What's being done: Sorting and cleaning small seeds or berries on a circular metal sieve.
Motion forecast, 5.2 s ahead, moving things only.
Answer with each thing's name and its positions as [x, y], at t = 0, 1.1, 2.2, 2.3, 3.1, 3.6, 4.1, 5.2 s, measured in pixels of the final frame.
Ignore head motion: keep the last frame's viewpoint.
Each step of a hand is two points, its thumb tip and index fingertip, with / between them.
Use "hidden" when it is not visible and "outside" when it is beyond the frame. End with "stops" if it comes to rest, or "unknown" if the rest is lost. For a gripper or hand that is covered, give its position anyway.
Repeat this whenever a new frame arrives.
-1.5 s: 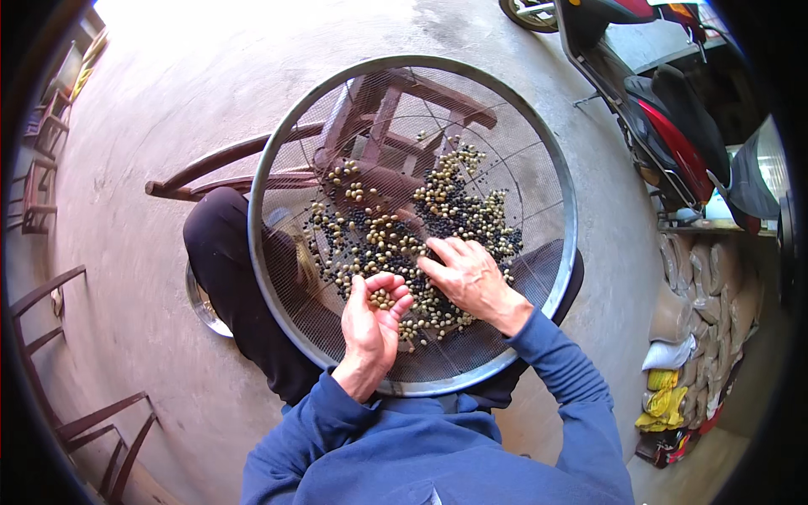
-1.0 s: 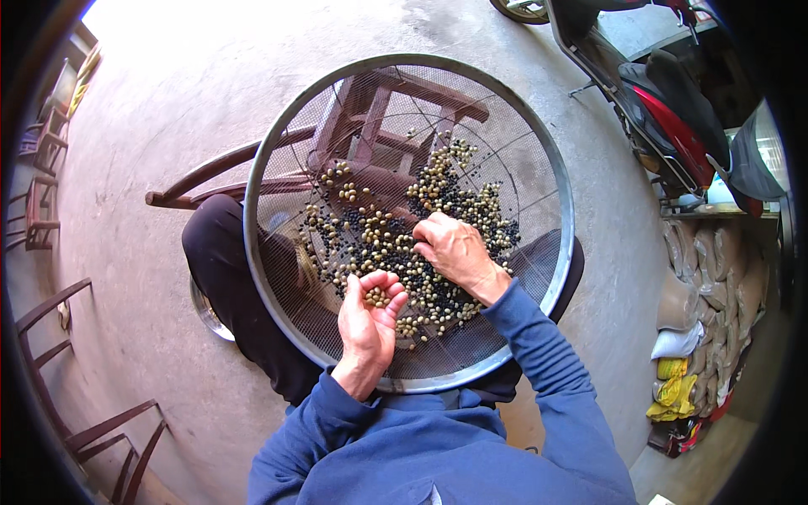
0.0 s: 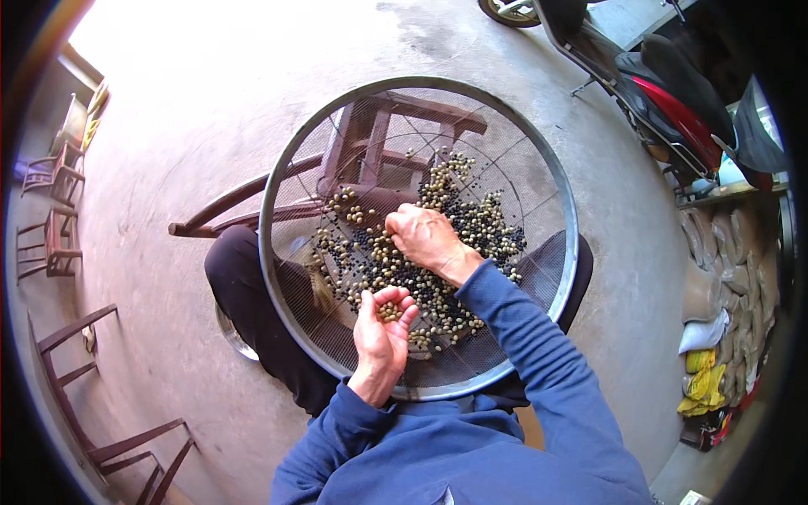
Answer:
right hand: [394, 231]/[393, 229] [386, 229]/[391, 223] [390, 222]/[389, 218] [383, 223]/[382, 220] [406, 277]/[404, 274] [392, 238]/[391, 236] [424, 238]/[420, 232] [411, 252]/[408, 249]

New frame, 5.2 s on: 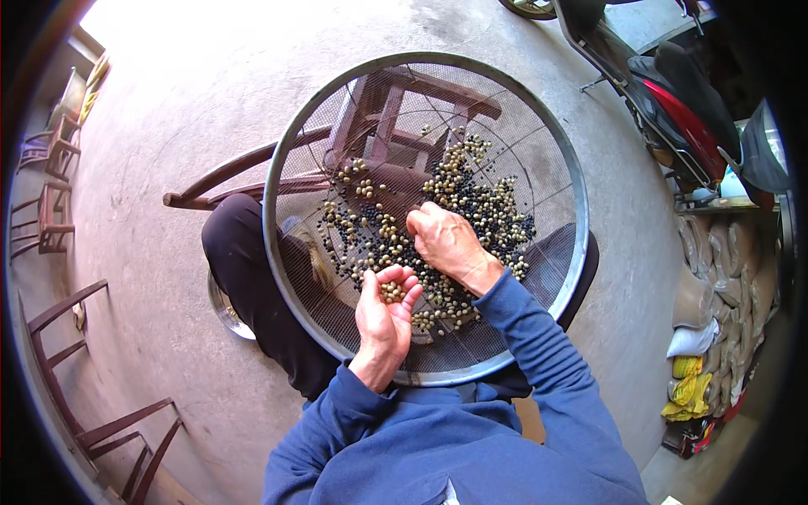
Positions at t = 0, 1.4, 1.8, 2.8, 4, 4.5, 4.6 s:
right hand: [417, 232]/[415, 228] [407, 230]/[408, 226] [425, 249]/[426, 246] [425, 244]/[425, 240] [436, 239]/[437, 234] [423, 244]/[423, 241] [424, 245]/[425, 241]

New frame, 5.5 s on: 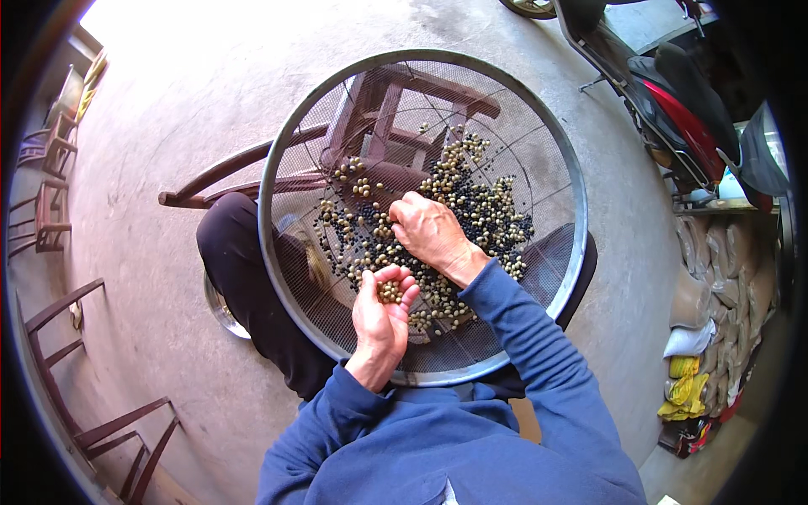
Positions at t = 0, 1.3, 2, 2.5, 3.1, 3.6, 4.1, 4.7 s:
right hand: [397, 223]/[398, 218] [414, 238]/[412, 237] [421, 235]/[420, 232] [410, 241]/[410, 238] [427, 230]/[423, 227] [441, 232]/[437, 228] [424, 247]/[423, 244] [422, 264]/[420, 259]

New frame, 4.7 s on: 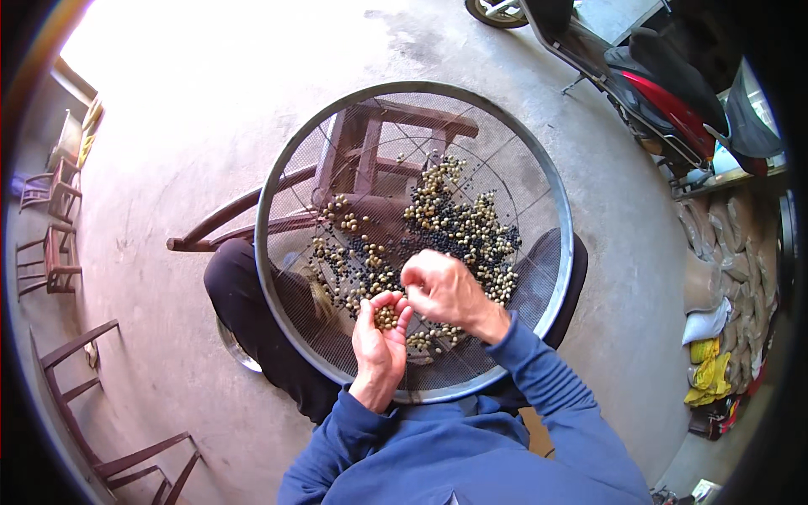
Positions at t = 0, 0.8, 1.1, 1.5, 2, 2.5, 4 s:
right hand: [410, 288]/[407, 284] [442, 225]/[440, 210] [439, 270]/[436, 252] [467, 264]/[468, 260] [435, 275]/[435, 269] [407, 310]/[408, 305] [410, 268]/[416, 262]

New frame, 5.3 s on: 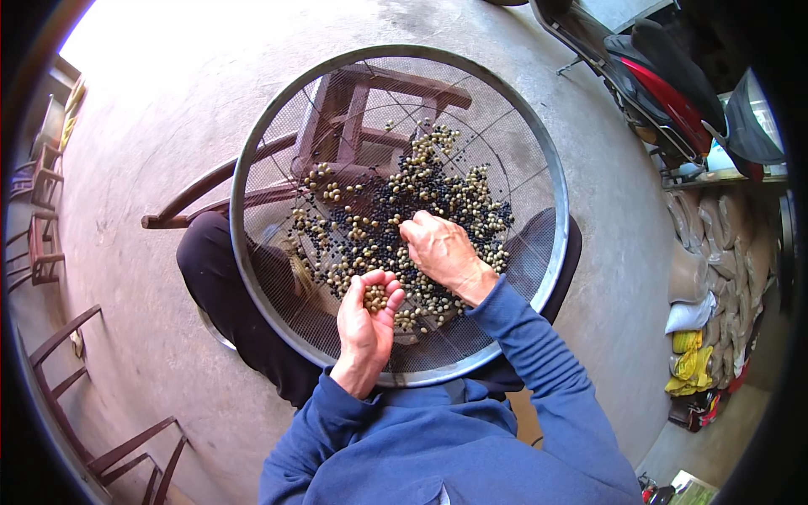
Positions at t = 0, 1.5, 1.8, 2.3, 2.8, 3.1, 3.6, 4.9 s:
right hand: [411, 239]/[411, 236] [437, 258]/[437, 255] [411, 285]/[416, 281] [429, 257]/[425, 248] [425, 261]/[419, 258] [392, 289]/[388, 286] [397, 257]/[401, 243] [411, 249]/[411, 246]

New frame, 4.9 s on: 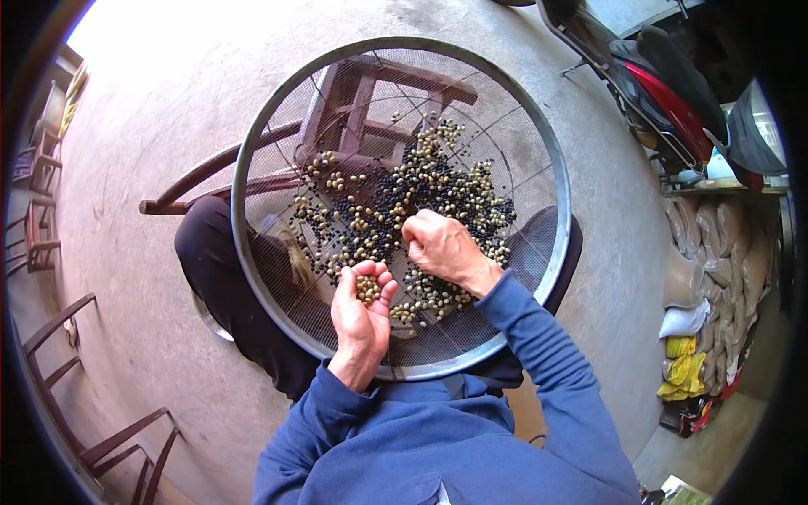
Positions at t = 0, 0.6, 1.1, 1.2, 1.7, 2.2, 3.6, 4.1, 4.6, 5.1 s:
handful of pale round seeds: [367, 289] [372, 290] [371, 288] [372, 289] [355, 296] stops
left hand: [339, 266]/[367, 264] [344, 267]/[373, 265] [346, 267]/[372, 264] [344, 266]/[372, 264] [327, 273]/[351, 270] [320, 284]/[346, 282] [323, 281]/[348, 279] [327, 280]/[353, 276] stops
right hand: [412, 242]/[411, 238] [402, 236]/[403, 226] [421, 237]/[422, 233] [407, 256]/[407, 253] [385, 246]/[377, 239] [383, 242]/[378, 234] [362, 254]/[361, 249] [374, 277]/[374, 269] [361, 239]/[363, 234] [376, 236]/[374, 233]

